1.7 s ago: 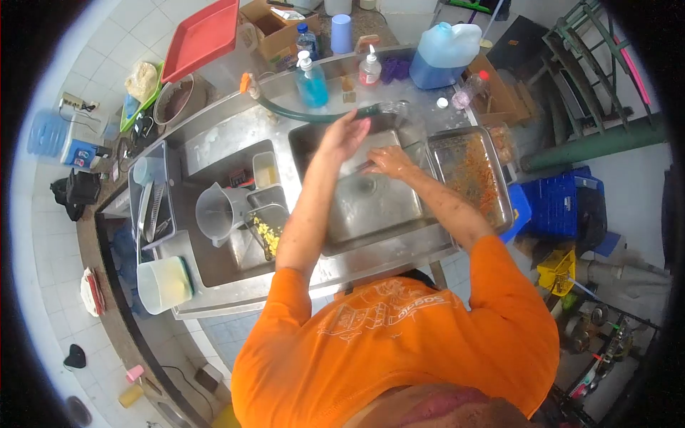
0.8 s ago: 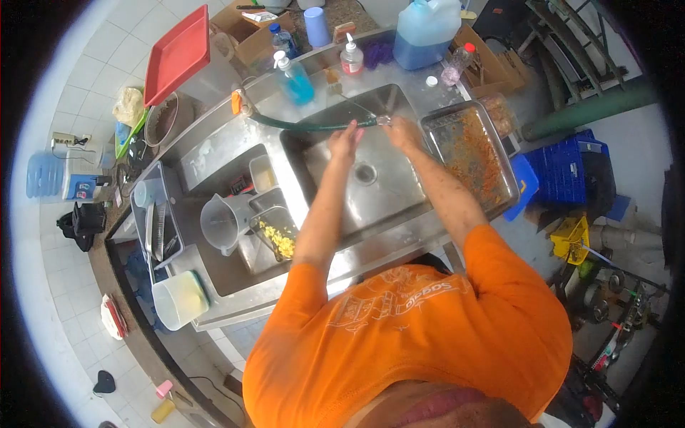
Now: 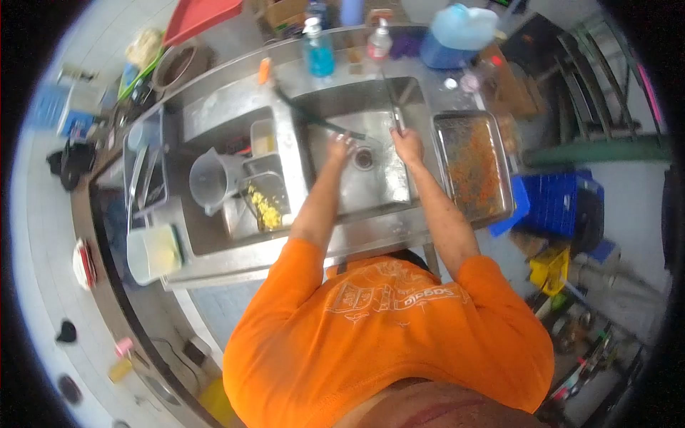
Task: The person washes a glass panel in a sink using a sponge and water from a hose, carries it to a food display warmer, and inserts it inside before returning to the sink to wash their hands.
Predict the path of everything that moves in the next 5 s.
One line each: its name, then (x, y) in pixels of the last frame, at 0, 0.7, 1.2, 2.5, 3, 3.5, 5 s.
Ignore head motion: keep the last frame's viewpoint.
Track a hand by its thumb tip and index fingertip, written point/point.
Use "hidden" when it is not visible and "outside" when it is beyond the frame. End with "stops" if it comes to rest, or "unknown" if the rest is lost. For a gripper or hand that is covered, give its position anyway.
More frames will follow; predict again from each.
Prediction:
clear glass panel with metal handle: (390, 137) (382, 165) (397, 159) (393, 147) (388, 136) (372, 130) (370, 134)
yellow-green sponge: (162, 251) (162, 251) (173, 247) (389, 116) (382, 125) (359, 143) (348, 117)
green hose: (315, 119) (307, 116) (303, 111) stops
left hand: (348, 132)/(341, 132) (292, 171)/(280, 161) (164, 257)/(165, 253) (391, 120)/(385, 112) (392, 139)/(373, 106) (377, 137)/(356, 112) (351, 149)/(339, 129)
right hand: (394, 131)/(402, 139) (374, 130)/(377, 130) (398, 133)/(400, 137) (407, 130)/(396, 124) (388, 127)/(377, 124) (369, 140)/(364, 135) (350, 123)/(356, 106)

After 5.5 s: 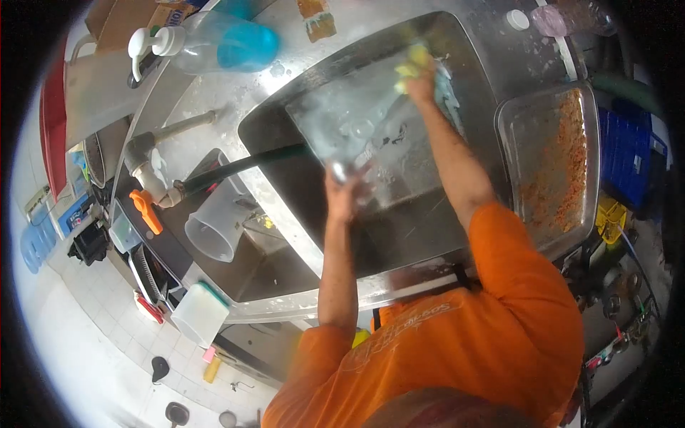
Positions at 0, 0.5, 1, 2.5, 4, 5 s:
clear glass panel with metal handle: (377, 134) (400, 132) (418, 145) (406, 154) (425, 148) (446, 196)
yellow-green sponge: (413, 67) (398, 179) (458, 150) (408, 138) (395, 102) (461, 213)
left hand: (357, 169)/(341, 148) (373, 160)/(353, 136) (398, 165)/(365, 128) (382, 173)/(353, 134) (360, 149)/(369, 128) (449, 236)/(456, 172)
right hand: (399, 79)/(405, 66) (404, 169)/(405, 151) (453, 150)/(462, 150) (407, 144)/(422, 132) (393, 112)/(394, 101) (458, 230)/(468, 198)

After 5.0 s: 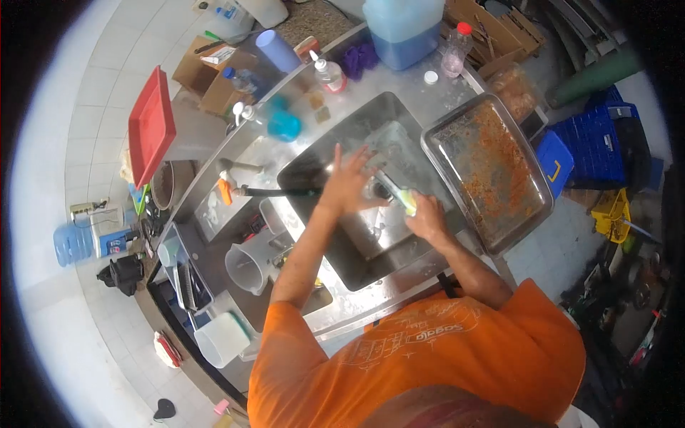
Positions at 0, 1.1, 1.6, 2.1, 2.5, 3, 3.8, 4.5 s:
clear glass panel with metal handle: (387, 184) (359, 218) (365, 204) (367, 192) (375, 195) (368, 185) (352, 185) (352, 180)
yellow-green sponge: (409, 201) (405, 218) (373, 181) (373, 92) (365, 193) (356, 170) (382, 146) (385, 165)
left hand: (387, 198)/(381, 163) (323, 213)/(324, 213) (359, 219)/(354, 209) (362, 208)/(354, 201) (355, 204)/(353, 199) (354, 206)/(348, 204) (341, 208)/(333, 206) (331, 196)/(331, 198)
right hand: (410, 213)/(412, 192) (411, 225)/(397, 211) (385, 186)/(367, 183) (360, 93)/(365, 88) (372, 191)/(369, 184) (361, 160)/(363, 149) (369, 146)/(373, 150) (384, 157)/(386, 160)

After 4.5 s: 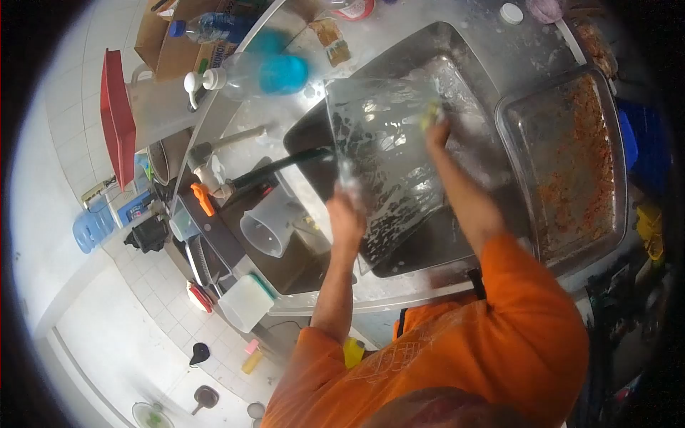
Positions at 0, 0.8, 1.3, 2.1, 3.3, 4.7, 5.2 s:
clear glass panel with metal handle: (386, 158) (397, 165) (402, 170) (409, 170) (400, 162) (410, 220) (433, 206)
yellow-green sponge: (432, 114) (397, 200) (406, 219) (419, 206) (441, 105) (251, 255) (254, 301)
left hand: (354, 185)/(355, 182) (367, 166)/(373, 158) (375, 165)/(380, 162) (379, 169)/(385, 161) (387, 181)/(373, 175) (417, 231)/(408, 207) (445, 229)/(430, 198)
right hand: (431, 106)/(433, 107) (390, 219)/(400, 204) (399, 212)/(391, 209) (415, 211)/(420, 212) (427, 104)/(434, 106) (224, 333)/(226, 328) (244, 339)/(232, 329)

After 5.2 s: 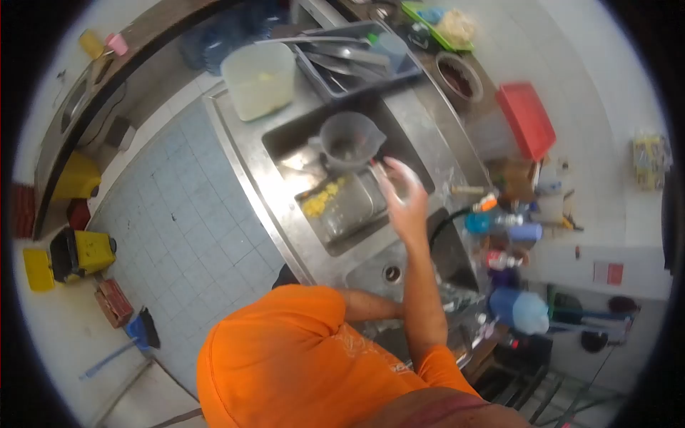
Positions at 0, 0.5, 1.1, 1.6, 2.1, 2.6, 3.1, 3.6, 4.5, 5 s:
clear glass panel with metal handle: (441, 310) (429, 309) (423, 300) (419, 302) (424, 302) (422, 303) (424, 302) (425, 306) stops
green hose: (445, 221) (445, 221) (462, 245) (465, 246) (464, 238) (455, 244) (440, 252) (445, 248) (425, 228) (425, 229)
left hand: (432, 320)/(438, 307) (424, 321)/(429, 307) (459, 273)/(456, 274) (469, 283)/(468, 281) (475, 276)/(471, 275) (453, 291)/(449, 295) (433, 297)/(427, 296) (436, 290)/(435, 294) (409, 268)/(406, 271) (407, 237)/(417, 246)
right hand: (383, 180)/(392, 162) (430, 310)/(444, 314) (447, 299)/(458, 304) (452, 301)/(463, 307) (451, 304)/(462, 306) (450, 300)/(459, 301) (450, 298)/(459, 300) (450, 300)/(460, 302) (451, 304)/(460, 305) (444, 309)/(454, 309)

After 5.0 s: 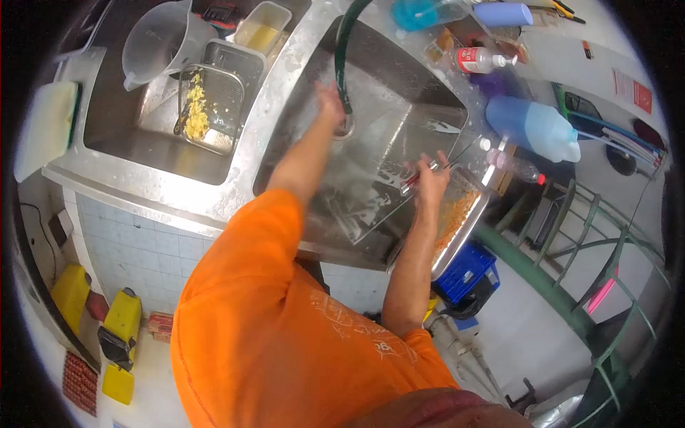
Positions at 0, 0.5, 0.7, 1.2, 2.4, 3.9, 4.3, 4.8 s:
clear glass panel with metal handle: (385, 171) (388, 179) (389, 169) (396, 141) (419, 144) (388, 146) (387, 143) (399, 155)
green hose: (340, 56) (372, 74) (359, 81) (356, 92) (402, 51) (343, 66) (355, 71) (355, 65)
left hand: (320, 80)/(341, 83) (398, 127)/(391, 134) (381, 141)/(376, 147) (379, 156)/(366, 159) (467, 104)/(462, 107) (357, 140)/(356, 138) (381, 148)/(375, 137) (380, 132)/(379, 137)
right hand: (418, 164)/(435, 155) (419, 168)/(439, 161) (424, 161)/(444, 155) (432, 130)/(457, 127) (424, 144)/(453, 141) (388, 145)/(403, 130) (377, 187)/(388, 155) (392, 180)/(391, 157)

